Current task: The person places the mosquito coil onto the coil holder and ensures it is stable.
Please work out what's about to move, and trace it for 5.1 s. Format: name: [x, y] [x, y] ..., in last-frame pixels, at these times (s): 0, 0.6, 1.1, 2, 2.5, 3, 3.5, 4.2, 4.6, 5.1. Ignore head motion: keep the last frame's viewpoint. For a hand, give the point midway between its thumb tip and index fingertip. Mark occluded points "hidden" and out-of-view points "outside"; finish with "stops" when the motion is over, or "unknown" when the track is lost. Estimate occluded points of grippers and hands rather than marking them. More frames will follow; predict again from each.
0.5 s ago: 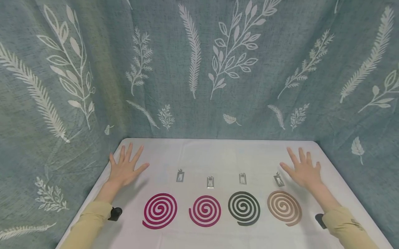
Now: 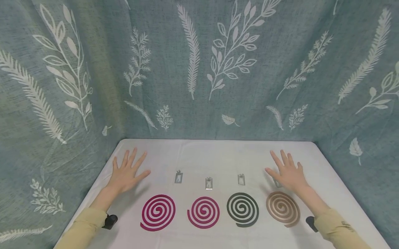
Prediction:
left hand: [142, 160] [142, 167] [142, 170] [142, 183] [144, 190] [143, 195] [141, 199] [145, 198] stops
right hand: [259, 158] [243, 165] [232, 172] [212, 181] [200, 186] [190, 190] [182, 194] [170, 199] stops

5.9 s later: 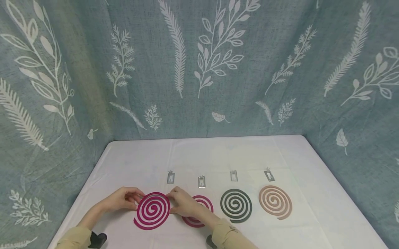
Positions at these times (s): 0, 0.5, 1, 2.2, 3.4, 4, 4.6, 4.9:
large magenta spiral mosquito coil: [153, 210] [153, 209] [152, 206] [153, 194] [157, 176] [161, 167] [162, 161] [163, 159]
left hand: [137, 198] [137, 198] [135, 195] [136, 183] [138, 171] [140, 164] [141, 159] [141, 158]
right hand: [160, 202] [161, 200] [160, 198] [161, 187] [168, 169] [171, 163] [172, 159] [172, 157]

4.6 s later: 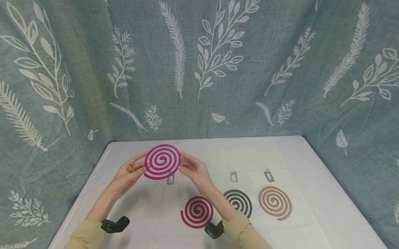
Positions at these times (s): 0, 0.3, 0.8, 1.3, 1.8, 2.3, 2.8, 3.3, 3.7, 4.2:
large magenta spiral mosquito coil: [163, 162] [163, 160] [165, 159] [165, 160] [167, 162] [167, 164] [168, 166] [168, 168] stops
left hand: [142, 159] [142, 158] [143, 159] [143, 158] [145, 160] [147, 162] [148, 165] [149, 167] stops
right hand: [172, 159] [173, 158] [174, 159] [174, 160] [174, 164] [174, 165] [175, 168] [175, 169] stops

